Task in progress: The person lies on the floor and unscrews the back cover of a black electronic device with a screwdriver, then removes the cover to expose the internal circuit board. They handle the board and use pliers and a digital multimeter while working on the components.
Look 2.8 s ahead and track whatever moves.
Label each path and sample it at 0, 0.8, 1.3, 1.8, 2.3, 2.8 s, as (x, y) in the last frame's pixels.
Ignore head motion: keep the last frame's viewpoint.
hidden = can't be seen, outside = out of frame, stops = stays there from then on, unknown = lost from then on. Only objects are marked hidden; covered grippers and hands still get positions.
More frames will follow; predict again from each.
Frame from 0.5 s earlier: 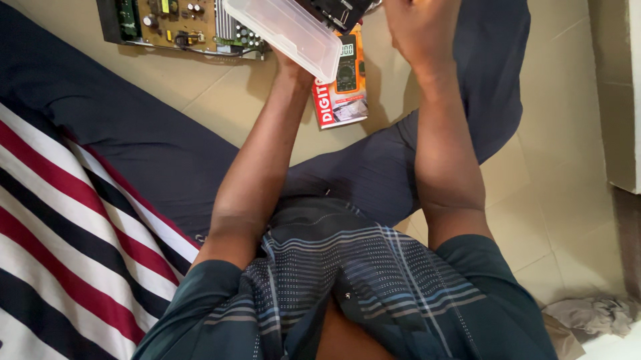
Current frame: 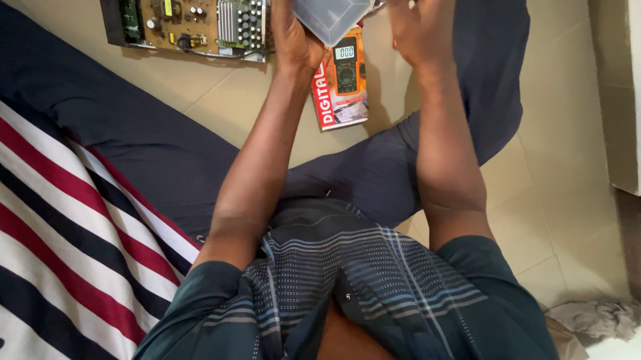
clear plastic screwdriver bit case: (330, 14) (320, 11) (311, 8) (332, 20) (337, 28) (334, 27)

